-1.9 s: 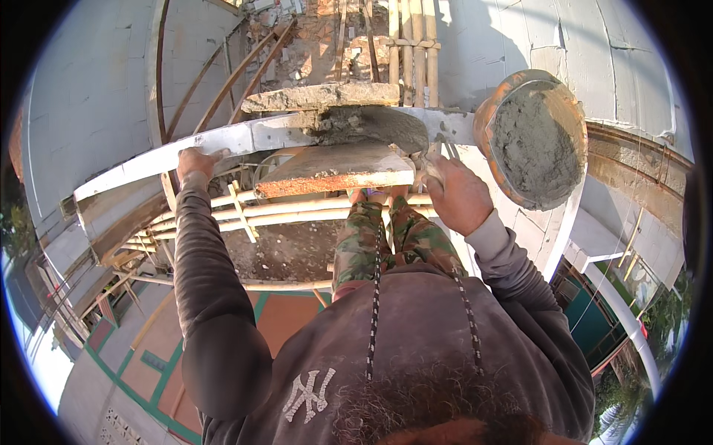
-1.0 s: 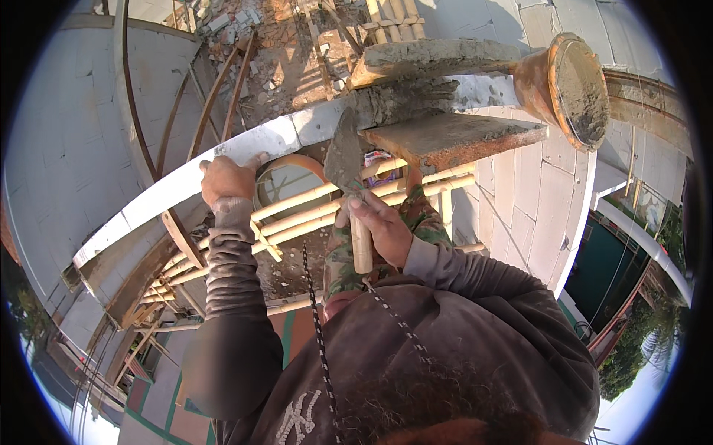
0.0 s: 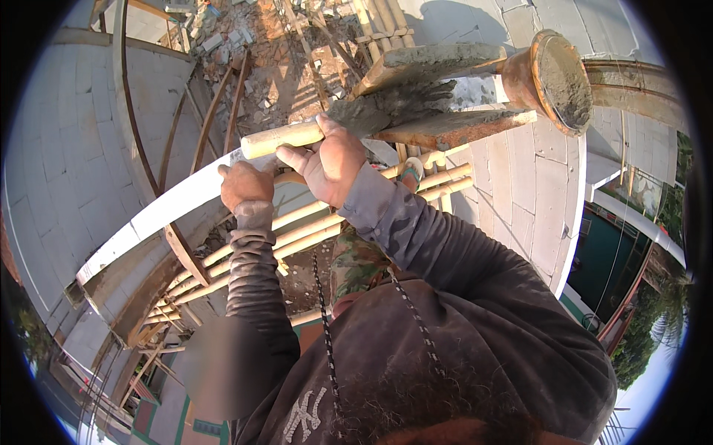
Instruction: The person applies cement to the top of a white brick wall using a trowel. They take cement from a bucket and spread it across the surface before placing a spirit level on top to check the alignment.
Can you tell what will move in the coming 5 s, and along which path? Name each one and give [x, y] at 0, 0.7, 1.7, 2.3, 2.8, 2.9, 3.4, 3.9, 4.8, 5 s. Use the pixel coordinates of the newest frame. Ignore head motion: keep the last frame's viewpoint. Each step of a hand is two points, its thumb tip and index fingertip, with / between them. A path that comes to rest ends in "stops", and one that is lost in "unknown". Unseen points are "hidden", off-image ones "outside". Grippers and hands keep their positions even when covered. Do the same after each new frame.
metal trowel with wooden handle: [334, 123] [329, 122] [562, 145] [514, 136] [502, 135] [490, 130] [552, 187] [573, 153] [584, 104] [565, 68]
orange cement bucket: [550, 82] [550, 82] [550, 82] [550, 82] [550, 82] [550, 82] [550, 82] [550, 76] [564, 91] [559, 89]
left hand: [273, 163]/[245, 171] [270, 166]/[247, 171] [274, 154]/[239, 163] [267, 160]/[229, 165] [265, 154]/[235, 151] [266, 155]/[237, 154] [377, 182]/[349, 158] [527, 88]/[514, 83] [536, 85]/[538, 83] [535, 78]/[536, 79]
right hand: [322, 117]/[301, 121] [317, 115]/[301, 122] [526, 218]/[559, 184] [499, 184]/[494, 176] [477, 141]/[463, 141] [475, 146]/[462, 147] [530, 221]/[530, 209] [565, 183]/[562, 181] [589, 134]/[585, 125] [575, 94]/[569, 84]

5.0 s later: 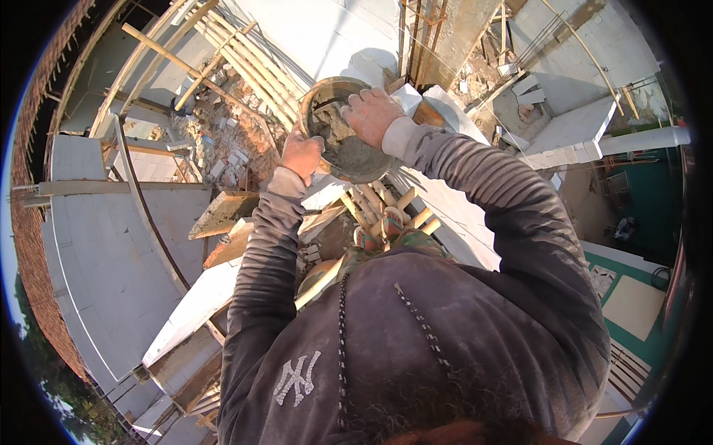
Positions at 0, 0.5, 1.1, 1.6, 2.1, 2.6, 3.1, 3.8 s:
metal trowel with wooden handle: [334, 111] [389, 134] [373, 147] [415, 94] [405, 108] [433, 113] [438, 119] [359, 151]
orange cement bucket: [348, 131] [354, 135] [343, 134] [318, 144] [336, 129] [331, 133] [337, 131] [350, 135]
left hand: [319, 145]/[325, 143] [335, 145]/[326, 117] [309, 164]/[314, 154] [290, 183]/[292, 183] [319, 176]/[319, 163] [322, 187]/[310, 176] [323, 177]/[320, 167] [340, 156]/[330, 132]
right hand: [363, 120]/[356, 115] [412, 158]/[415, 143] [391, 165]/[390, 159] [437, 103]/[430, 106] [431, 129]/[428, 120] [444, 116]/[445, 125] [452, 133]/[454, 128] [372, 153]/[367, 144]

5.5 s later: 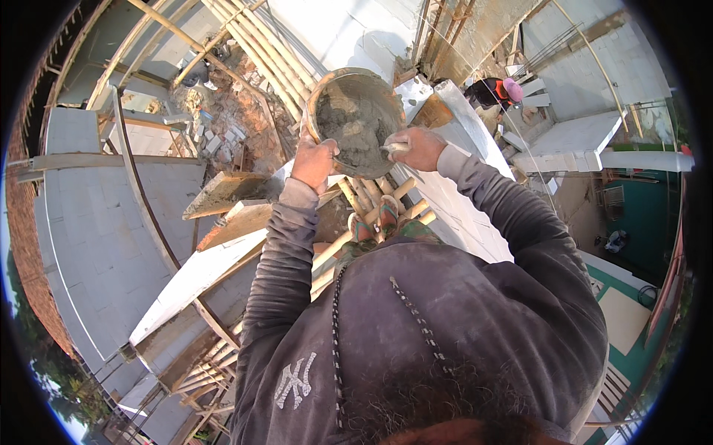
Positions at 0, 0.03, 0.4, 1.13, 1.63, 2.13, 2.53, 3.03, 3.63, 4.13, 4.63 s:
metal trowel with wooden handle: [375, 149] [376, 149] [375, 131] [403, 108] [373, 150] [419, 92] [407, 104] [375, 143] [407, 100] [412, 121] [363, 150]
left hand: [333, 147]/[327, 126] [331, 149]/[326, 128] [322, 168]/[319, 155] [326, 160]/[327, 154] [333, 151]/[324, 121] [332, 170]/[324, 156] [322, 167]/[323, 160] [345, 151]/[336, 122] [316, 173]/[316, 165] [328, 160]/[331, 155] [327, 154]/[326, 143]
right hand: [394, 157]/[389, 144] [394, 157]/[389, 144] [404, 142]/[397, 134] [429, 126]/[426, 113] [392, 157]/[391, 144] [447, 100]/[438, 103] [430, 123]/[427, 116] [391, 153]/[387, 140] [435, 109]/[425, 110] [436, 136]/[435, 126] [388, 159]/[384, 149]

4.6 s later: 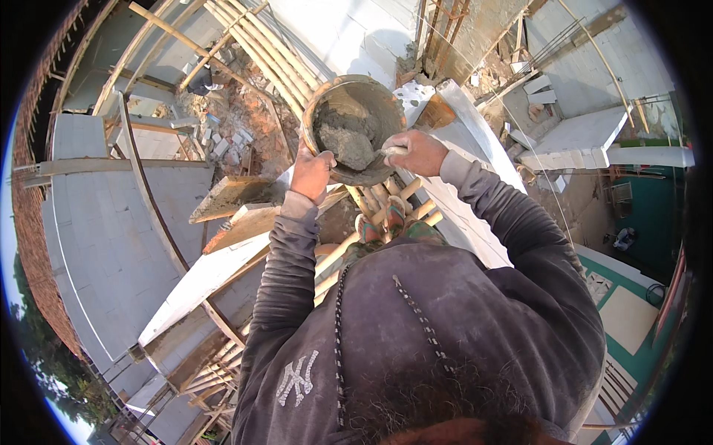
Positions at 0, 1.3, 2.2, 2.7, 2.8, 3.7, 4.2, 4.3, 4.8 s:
metal trowel with wooden handle: [365, 152] [376, 156] [425, 94] [377, 138] [381, 130] [397, 124] [435, 110] [429, 119] [443, 106]
orange cement bucket: [354, 129] [363, 133] [347, 127] [367, 135] [363, 137] [335, 132] [346, 128] [344, 128] [351, 127]
left hand: [330, 157]/[329, 146] [349, 152]/[341, 117] [319, 163]/[324, 163] [351, 153]/[340, 116] [347, 157]/[336, 122] [310, 180]/[312, 174] [323, 171]/[324, 165] [321, 176]/[319, 167] [330, 167]/[327, 161]
right hand: [390, 161]/[386, 150] [394, 163]/[391, 152] [450, 105]/[443, 109] [403, 155]/[399, 145] [409, 151]/[406, 140] [426, 127]/[419, 128] [446, 120]/[444, 125] [440, 128]/[440, 133] [452, 109]/[449, 115]

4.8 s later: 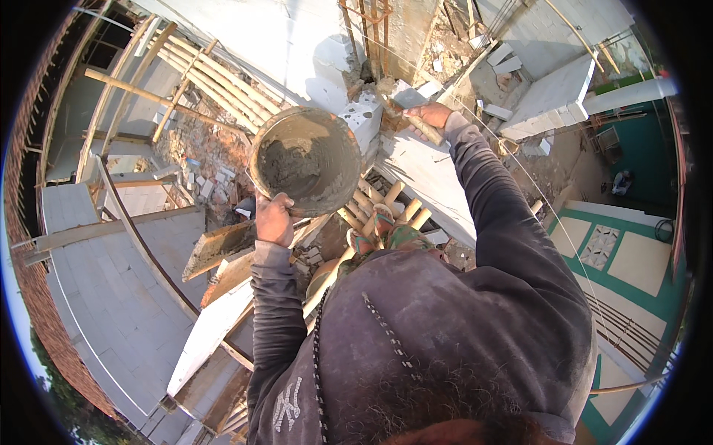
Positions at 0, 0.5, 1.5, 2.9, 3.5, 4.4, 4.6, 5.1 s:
metal trowel with wooden handle: [398, 109] [411, 108] [368, 162] [325, 182] [387, 90] [387, 107] [385, 103] [353, 147]
orange cement bucket: [305, 160] [303, 162] [314, 163] [304, 167] [299, 164] [269, 186] [276, 181] [300, 171]
left hand: [295, 203]/[290, 199] [292, 206]/[290, 199] [306, 192]/[292, 166] [288, 211]/[287, 202] [290, 214]/[288, 207] [268, 235]/[262, 227] [269, 230]/[265, 220] [297, 207]/[275, 186]
right hand: [407, 110]/[406, 117] [420, 108]/[422, 112] [390, 176]/[393, 165] [347, 196]/[345, 191] [404, 90]/[395, 98] [398, 110]/[398, 114] [403, 111]/[396, 117] [383, 173]/[377, 156]

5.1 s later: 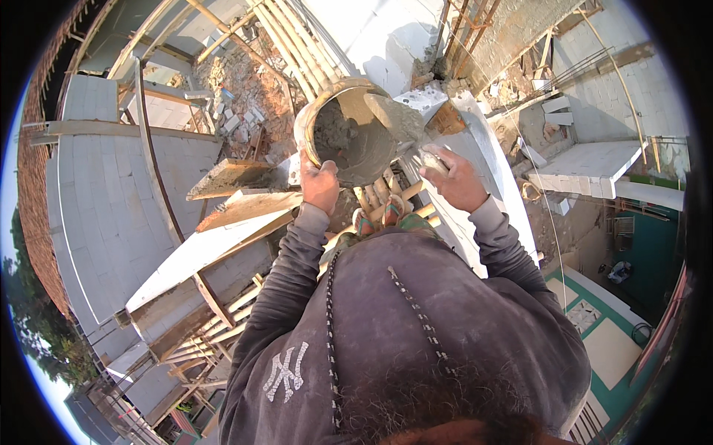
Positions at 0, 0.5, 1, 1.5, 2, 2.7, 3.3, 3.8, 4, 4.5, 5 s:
metal trowel with wooden handle: [408, 130] [357, 168] [364, 153] [374, 151] [372, 152] [402, 147] [353, 120] [351, 153] [372, 134] [400, 156] [379, 125]
orange cement bucket: [348, 131] [346, 138] [353, 140] [365, 140] [337, 135] [341, 130] [345, 134] [355, 138] stops
left hand: [332, 164]/[317, 136] [326, 169]/[317, 141] [334, 170]/[318, 139] [335, 180]/[326, 143] [312, 182]/[316, 174] [323, 167]/[312, 142] [317, 167]/[316, 152] [328, 167]/[325, 142] [333, 170]/[323, 139] stops
right hand: [427, 165]/[426, 148] [376, 180]/[364, 160] [390, 172]/[383, 156] [396, 166]/[392, 161] [404, 177]/[393, 164] [439, 166]/[420, 153] [371, 157]/[366, 134] [382, 181]/[369, 155] [388, 179]/[380, 153] [419, 187]/[416, 166] [395, 162]/[396, 139]

